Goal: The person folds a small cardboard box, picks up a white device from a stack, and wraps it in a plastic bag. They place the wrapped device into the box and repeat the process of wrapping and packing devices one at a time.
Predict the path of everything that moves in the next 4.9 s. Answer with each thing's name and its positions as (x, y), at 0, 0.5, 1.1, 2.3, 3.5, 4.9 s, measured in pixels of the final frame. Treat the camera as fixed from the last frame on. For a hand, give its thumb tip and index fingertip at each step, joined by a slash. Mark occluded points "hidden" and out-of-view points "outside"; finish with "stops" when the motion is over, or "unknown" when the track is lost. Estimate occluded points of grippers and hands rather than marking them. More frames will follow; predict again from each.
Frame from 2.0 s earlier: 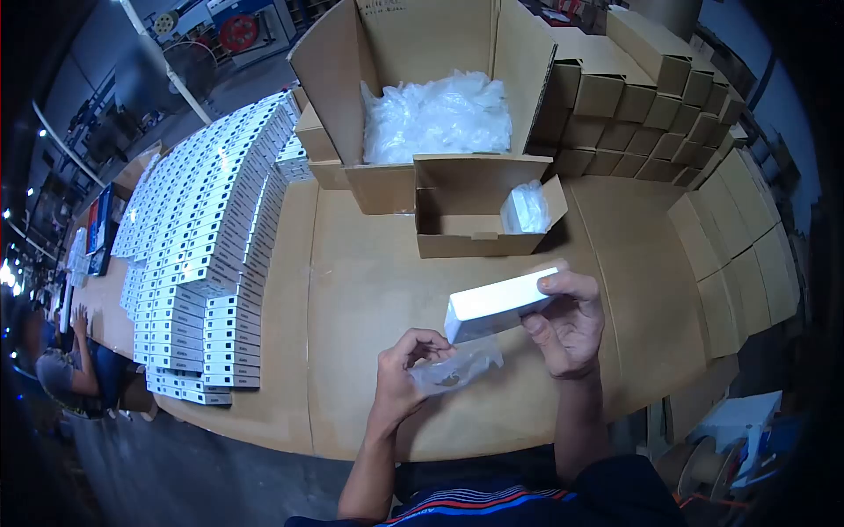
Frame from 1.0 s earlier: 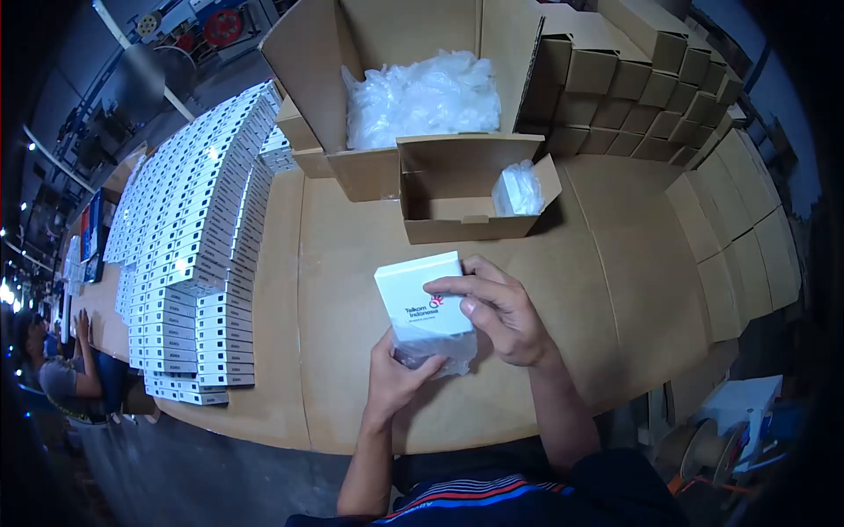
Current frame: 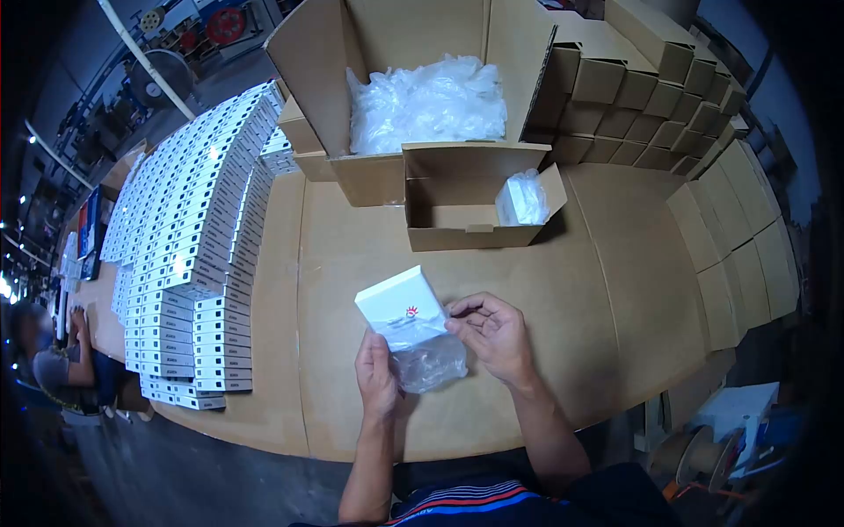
white square device: (402, 314) (412, 321) (415, 326) (433, 316) (446, 341) (497, 250)
clear plastic bag: (425, 356) (420, 335) (421, 340) (440, 305) (447, 336) (495, 241)
left hand: (374, 334)/(391, 314) (375, 328)/(385, 314) (365, 325)/(378, 299) (434, 330)/(425, 300) (402, 320)/(416, 332) (439, 307)/(408, 252)
right hand: (447, 326)/(451, 310) (461, 319)/(457, 310) (456, 314)/(454, 302) (447, 321)/(456, 283) (455, 346)/(450, 331) (519, 270)/(527, 252)

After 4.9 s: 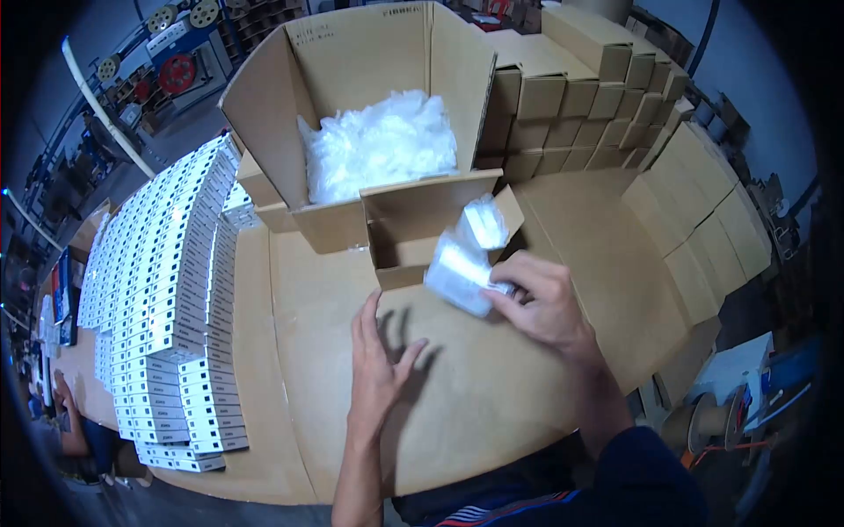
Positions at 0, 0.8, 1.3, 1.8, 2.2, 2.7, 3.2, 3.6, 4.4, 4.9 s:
white square device: (464, 279) (465, 227) stops
clear plastic bag: (460, 271) (466, 220) stops
white square device: hidden hidden (159, 347) (159, 347) (179, 371) (261, 343) (444, 138) (446, 90) (472, 313) (492, 367)
clear plastic bag: hidden hidden hidden hidden hidden hidden hidden (366, 109) (462, 348) (463, 386)
left hand: (417, 341)/(379, 294) (417, 329)/(380, 273) (324, 379)/(274, 352) (179, 377)/(147, 355) (183, 387)/(165, 368) (272, 380)/(262, 370) (379, 132)/(371, 122) (356, 95)/(352, 95) (446, 329)/(430, 317) (470, 313)/(453, 303)
right hand: (487, 295)/(492, 277) (466, 237)/(473, 237) (456, 253)/(464, 221) (205, 343)/(169, 326) (208, 338)/(174, 325) (263, 353)/(248, 309) (448, 151)/(428, 144) (419, 121)/(427, 80) (472, 345)/(473, 342) (494, 395)/(495, 387)

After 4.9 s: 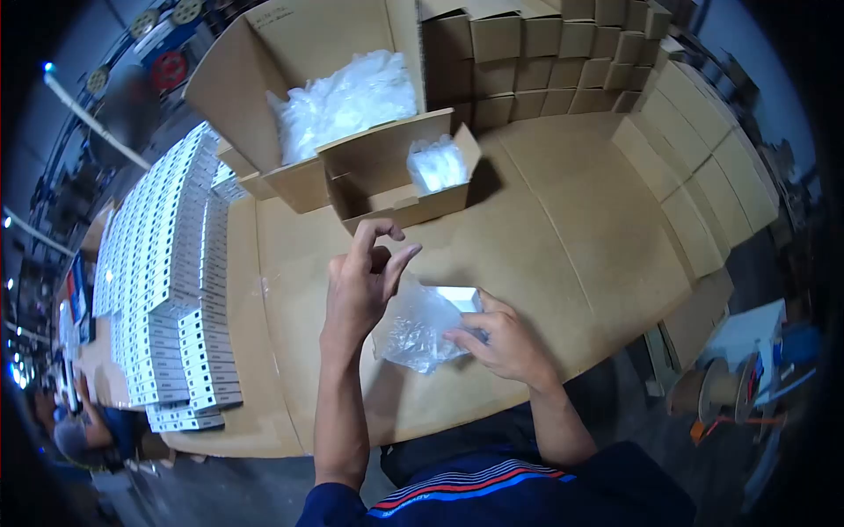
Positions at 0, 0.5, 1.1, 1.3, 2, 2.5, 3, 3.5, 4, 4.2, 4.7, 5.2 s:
white square device: (451, 308) (452, 287) (485, 250) (429, 271) (420, 297) (411, 296) (376, 300) (385, 320) (395, 324) (394, 324) (394, 319) (401, 317)
clear plastic bag: (417, 327) (422, 296) (419, 327) (426, 332) (429, 336) (421, 340) (389, 334) (390, 332) (393, 318) (390, 321) (397, 309) (393, 321)
left hand: (409, 248)/(391, 238) (437, 330)/(406, 290) (439, 339)/(411, 321) (442, 346)/(419, 315) (437, 344)/(414, 320) (412, 340)/(404, 307) (362, 322)/(379, 309) (341, 331)/(339, 285) (365, 334)/(345, 287) (375, 324)/(353, 292) (363, 314)/(385, 315) (385, 335)/(355, 297)
right hand: (448, 337)/(453, 330) (444, 309)/(442, 297) (496, 267)/(506, 230) (442, 285)/(479, 245) (427, 294)/(429, 268) (403, 278)/(409, 261) (414, 312)/(413, 303) (411, 309)/(411, 303) (411, 298)/(411, 296) (410, 295)/(415, 293) (408, 328)/(394, 319) (408, 326)/(399, 303)

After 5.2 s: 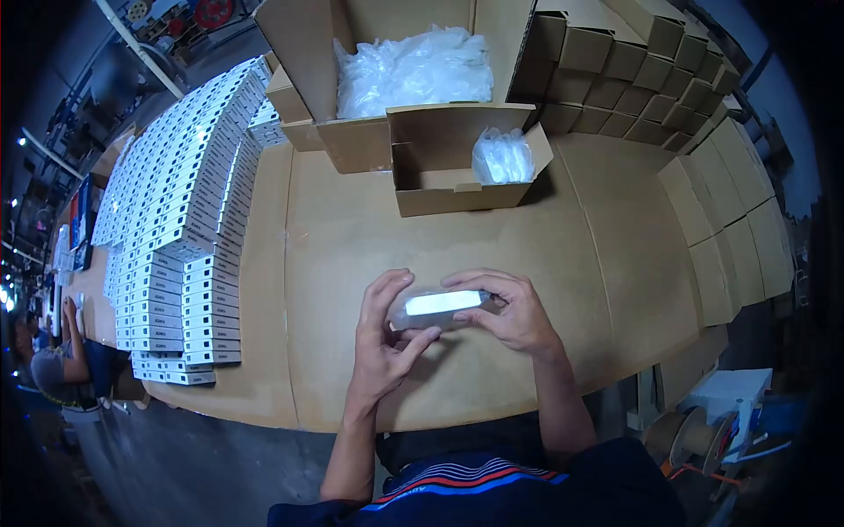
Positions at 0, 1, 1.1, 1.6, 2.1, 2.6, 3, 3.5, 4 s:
white square device: (444, 306) (490, 147) (489, 151) (479, 161) (473, 166) stops
clear plastic bag: (435, 308) (491, 138) (491, 143) (481, 155) (476, 160) stops
white square device: hidden hidden hidden hidden hidden (157, 250) (174, 267) (294, 172) (456, 19)
left hand: (430, 322)/(409, 276) (417, 253)/(399, 188) (416, 254)/(399, 188) (414, 256)/(395, 192) (291, 278)/(257, 240) (182, 268)/(154, 243) (180, 282)/(168, 265) (289, 220)/(269, 193) (376, 84)/(363, 86)
right hand: (455, 317)/(452, 291) (501, 176)/(510, 161) (496, 177)/(502, 159) (480, 173)/(489, 174) (409, 192)/(440, 131) (211, 243)/(178, 220) (207, 238)/(168, 200) (309, 183)/(296, 180) (446, 48)/(435, 32)

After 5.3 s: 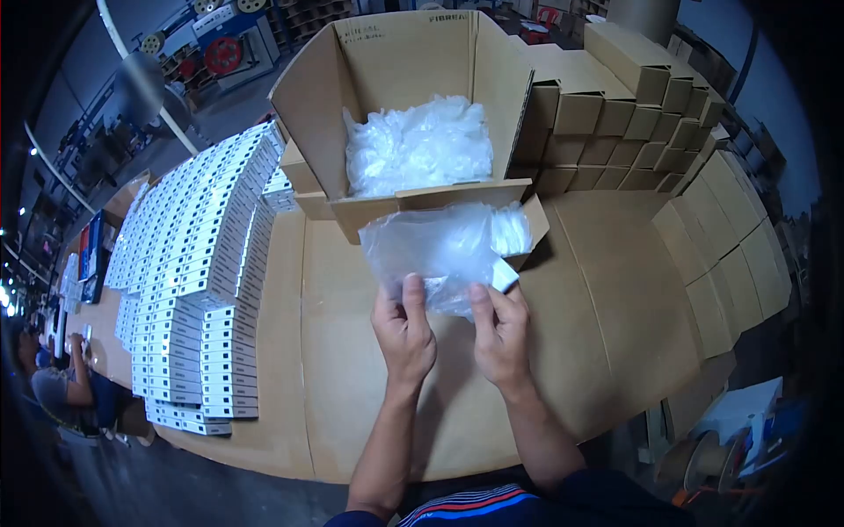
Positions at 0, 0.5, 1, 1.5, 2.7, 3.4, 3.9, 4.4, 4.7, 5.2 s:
white square device: (493, 274) (495, 322) (493, 336) (546, 311) (488, 348) (488, 365) (501, 336) (468, 326) (453, 330) (441, 345)
clear plastic bag: (429, 253) (436, 341) (451, 363) (459, 379) (463, 370) (436, 364) (442, 359) (451, 374) (457, 371) (451, 383)
left hand: (413, 279)/(422, 267) (408, 347)/(418, 341) (475, 391)/(457, 360) (470, 392)/(446, 361) (459, 363)/(451, 356) (374, 337)/(364, 297) (455, 379)/(435, 355) (461, 389)/(440, 358) (463, 388)/(441, 355) (415, 364)/(429, 350)
right hand: (470, 289)/(466, 289) (478, 352)/(476, 355) (479, 373)/(484, 360) (537, 339)/(536, 329) (473, 374)/(478, 360) (471, 381)/(480, 375) (497, 359)/(498, 344) (488, 331)/(490, 305) (472, 326)/(463, 324) (464, 324)/(446, 307)

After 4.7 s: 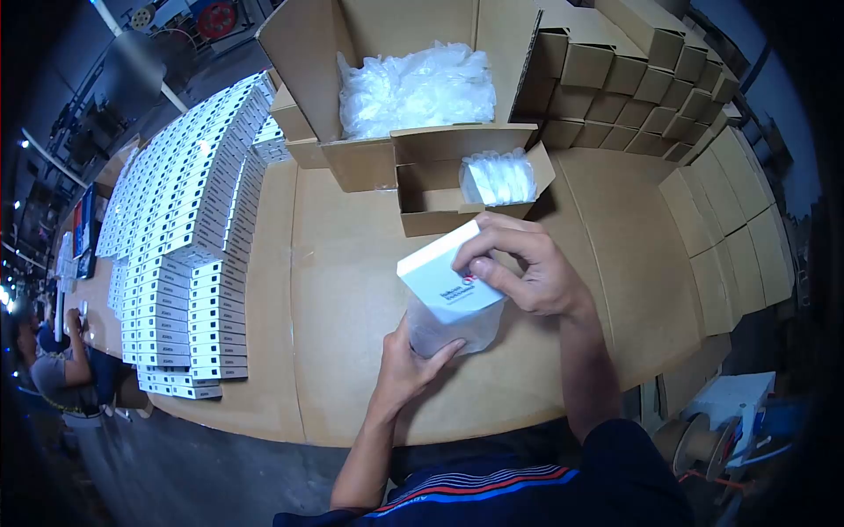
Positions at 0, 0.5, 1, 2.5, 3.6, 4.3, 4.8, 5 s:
white square device: (451, 274) (439, 294) (453, 306) (451, 321) (452, 166) (455, 186) (375, 210) (375, 210)
clear plastic bag: (454, 325) (449, 337) (452, 309) (438, 318) (446, 159) (456, 180) (376, 204) (376, 204)
left hand: (460, 343)/(437, 308) (408, 316)/(424, 302) (408, 308)/(413, 271) (418, 306)/(417, 284) (426, 268)/(405, 213) (420, 267)/(395, 214) (194, 277)/(167, 256) (188, 274)/(162, 247)
right hand: (472, 271)/(462, 268) (463, 272)/(443, 253) (489, 297)/(484, 292) (464, 335)/(462, 311) (482, 203)/(487, 190) (472, 192)/(478, 188) (270, 250)/(244, 224) (219, 249)/(183, 225)

